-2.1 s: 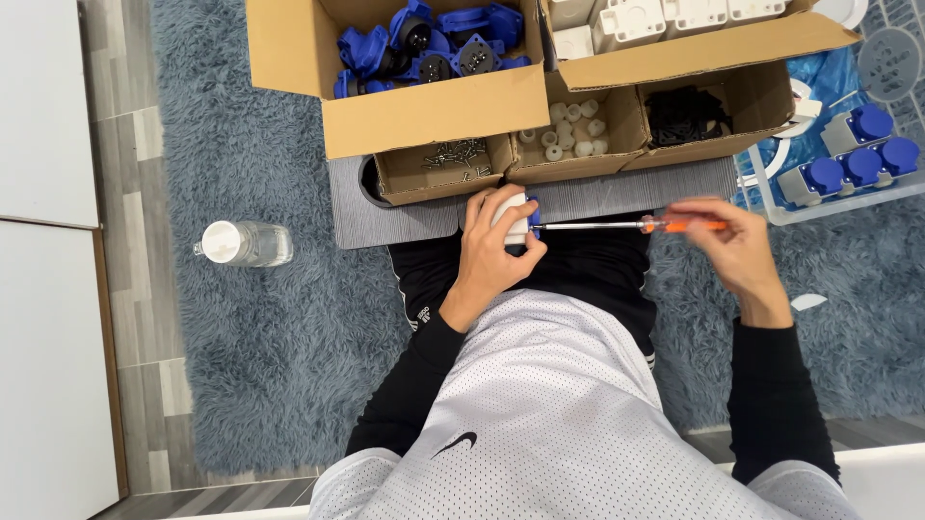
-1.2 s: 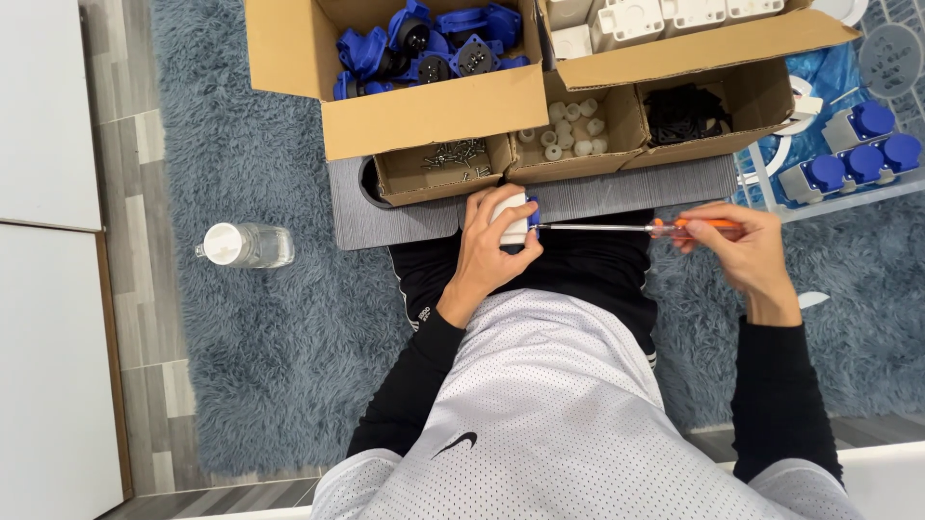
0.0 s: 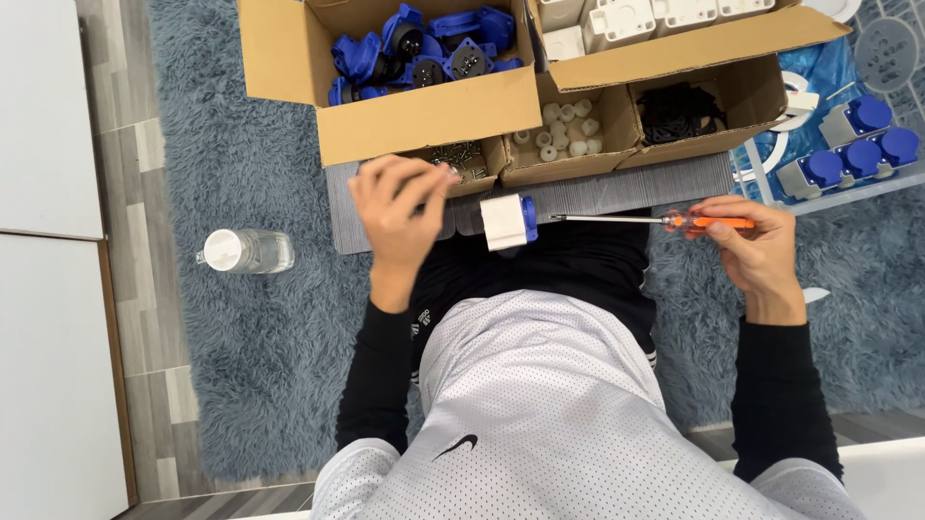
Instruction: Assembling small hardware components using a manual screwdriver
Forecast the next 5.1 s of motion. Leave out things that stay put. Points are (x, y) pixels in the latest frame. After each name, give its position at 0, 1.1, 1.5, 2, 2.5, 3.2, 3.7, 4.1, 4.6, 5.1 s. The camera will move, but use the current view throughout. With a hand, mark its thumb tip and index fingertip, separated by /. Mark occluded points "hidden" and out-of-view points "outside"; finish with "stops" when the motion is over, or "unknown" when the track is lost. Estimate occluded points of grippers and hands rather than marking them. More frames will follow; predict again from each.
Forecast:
orange-handled screwdriver: (655, 220) (658, 210) (645, 221) (641, 224) (635, 224) (631, 224) (629, 224) (631, 221) (635, 218) (626, 215)
left hand: (456, 173)/(448, 169) (527, 235)/(517, 199) (536, 236)/(523, 214) (530, 234)/(533, 211) (529, 234)/(538, 214) (525, 235)/(536, 212) stops
right hand: (709, 230)/(710, 212) (732, 212)/(738, 201) (716, 218)/(718, 205) (707, 218)/(708, 209) (687, 237)/(692, 214) (679, 239)/(685, 217) (674, 236)/(681, 214) (676, 220)/(676, 205) (678, 214)/(678, 202) (672, 198)/(665, 192)

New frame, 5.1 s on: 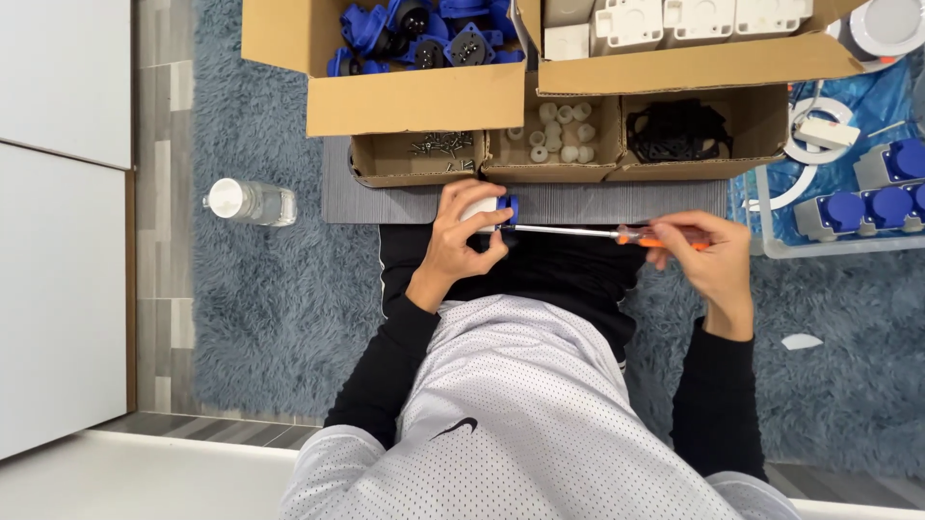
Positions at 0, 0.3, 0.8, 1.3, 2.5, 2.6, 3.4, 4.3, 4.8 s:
orange-handled screwdriver: (611, 234) (617, 231) (626, 240) (631, 237) (655, 244) (658, 242) (646, 238) (634, 246) (629, 245)
left hand: (500, 231)/(514, 215) (506, 229)/(519, 214) (512, 231)/(522, 216) (510, 231)/(519, 216) (516, 221)/(515, 209) (506, 208)/(503, 201) (506, 242)/(490, 189) (511, 237)/(513, 216) (511, 237)/(516, 217)
right hand: (660, 225)/(655, 217) (660, 238)/(665, 216) (680, 254)/(682, 227) (675, 258)/(684, 229) (708, 272)/(722, 257) (711, 270)/(725, 255) (706, 260)/(714, 240) (685, 262)/(693, 245) (680, 256)/(684, 238)

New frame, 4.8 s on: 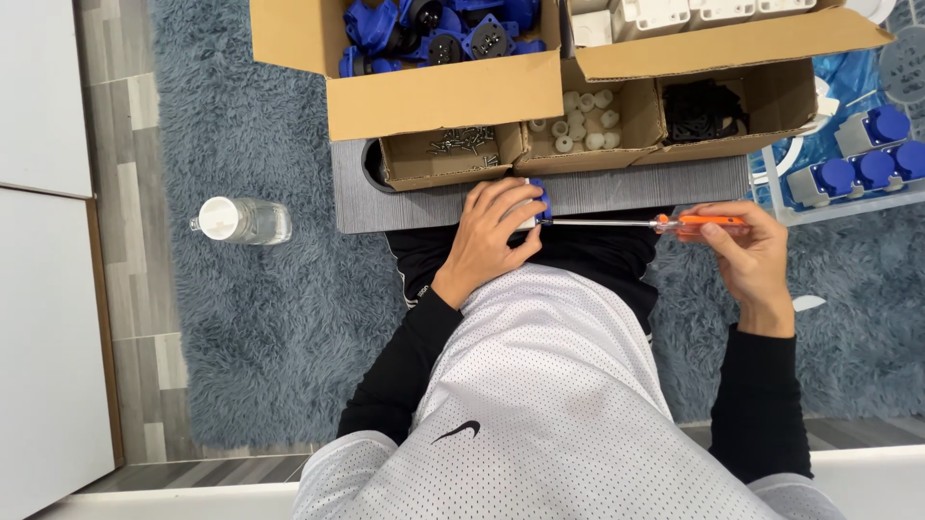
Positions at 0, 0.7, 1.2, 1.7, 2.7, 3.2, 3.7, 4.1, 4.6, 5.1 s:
right hand: (703, 229)/(705, 211) (707, 220)/(702, 212) (706, 217)/(698, 216) (705, 210)/(685, 230) (694, 218)/(683, 216) (688, 224)/(682, 211) (685, 242)/(694, 212) (686, 235)/(691, 214) (682, 228)/(682, 208) (690, 218)/(681, 213)

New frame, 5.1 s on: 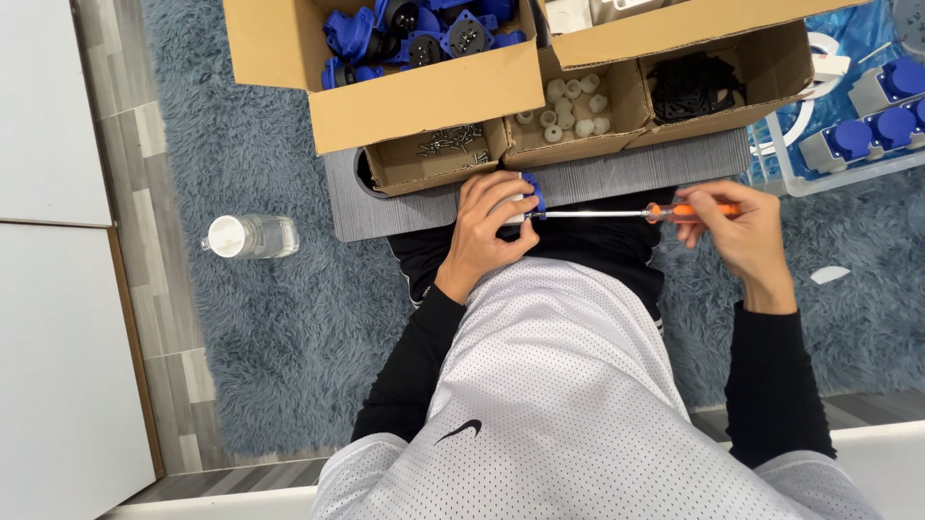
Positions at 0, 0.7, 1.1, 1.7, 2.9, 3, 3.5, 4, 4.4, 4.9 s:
orange-handled screwdriver: (639, 214) (645, 210) (645, 211) (671, 197) (650, 176) stops
white plastic socket housing: (513, 199) (514, 201) (513, 201) (510, 199) (519, 212) (528, 218) (543, 223) (543, 205) (527, 224) (527, 224)
blue socket with cap and black terminal block: (535, 194) (536, 196) (535, 196) (533, 198) (539, 210) (538, 214) (543, 218) (530, 221) (552, 258) (506, 252)
left hand: (530, 219)/(537, 204) (530, 222)/(538, 205) (532, 219)/(536, 205) (530, 210)/(530, 202) (540, 234)/(546, 202) (546, 239)/(544, 191) (554, 239)/(550, 183) (552, 244)/(545, 211) (561, 285)/(555, 253) (531, 268)/(499, 245)
right hand: (691, 197)/(682, 192) (691, 226)/(702, 212) (694, 228)/(705, 221) (717, 216)/(738, 189) (694, 187)/(710, 160) (700, 183)/(721, 157) (564, 244)/(566, 199) (552, 235)/(557, 194) (570, 230)/(557, 223) (655, 192)/(647, 198)

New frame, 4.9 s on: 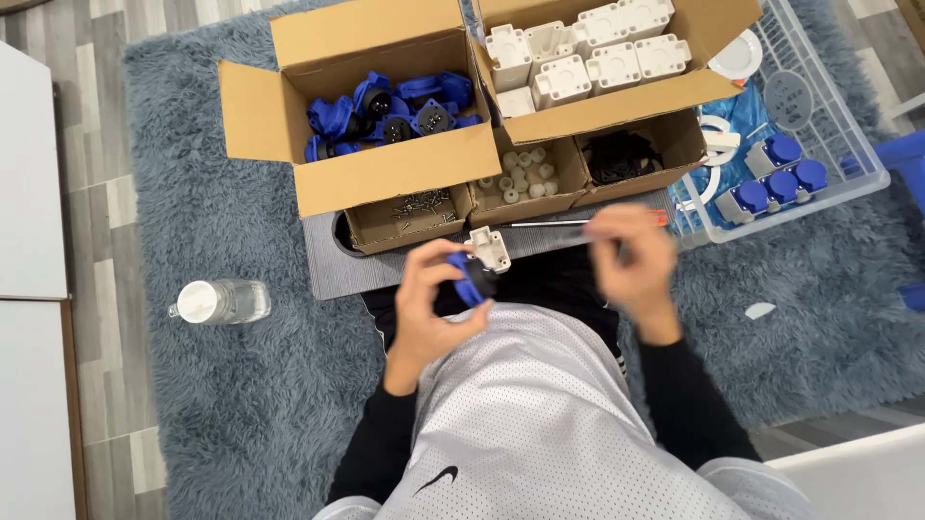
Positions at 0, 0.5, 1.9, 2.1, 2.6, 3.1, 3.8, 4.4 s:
orange-handled screwdriver: (581, 222) (582, 218) (583, 256) (572, 266) (559, 274) stops
blue socket with cap and black terminal block: (471, 279) (452, 272) (466, 267) (463, 267) (456, 261) (462, 257) (449, 251) (458, 256)
left hand: (494, 293)/(465, 272) (448, 286)/(450, 250) (444, 250)/(471, 248) (444, 247)/(471, 248) (440, 241)/(465, 240) (443, 237)/(470, 237) (434, 233)/(457, 231) (441, 234)/(466, 235)
right hand: (594, 225)/(588, 230) (591, 219)/(589, 211) (565, 254)/(543, 256) (556, 263)/(530, 264) (544, 276)/(525, 264) (550, 260)/(524, 257) (540, 267)/(522, 261) (541, 267)/(521, 263)

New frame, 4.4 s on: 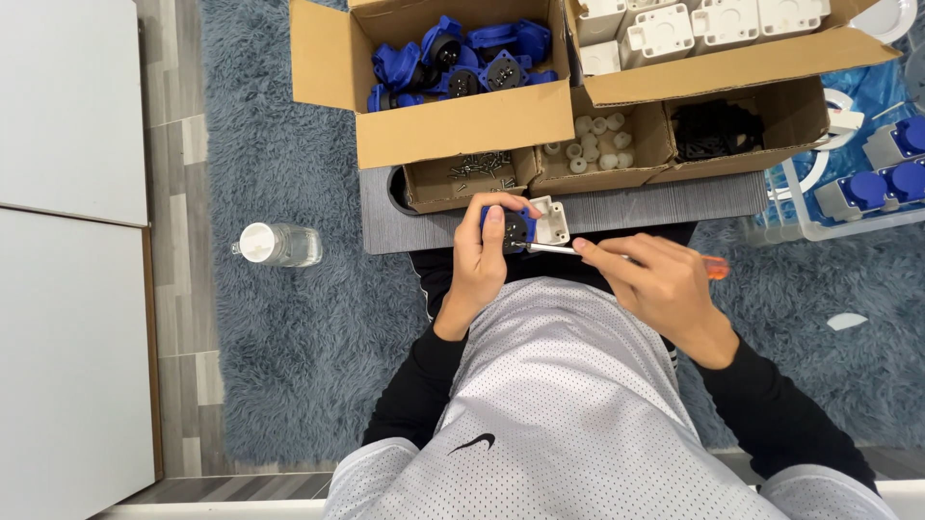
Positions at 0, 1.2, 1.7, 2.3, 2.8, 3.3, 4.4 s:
orange-handled screwdriver: (622, 257) (620, 242) (597, 265) (589, 275) (610, 257) (605, 256) (608, 263)
right hand: (599, 249)/(577, 243) (591, 235)/(575, 230) (580, 262)/(561, 251) (581, 273)/(562, 263) (578, 256)/(563, 246) (577, 257)/(559, 247) (580, 268)/(569, 248)

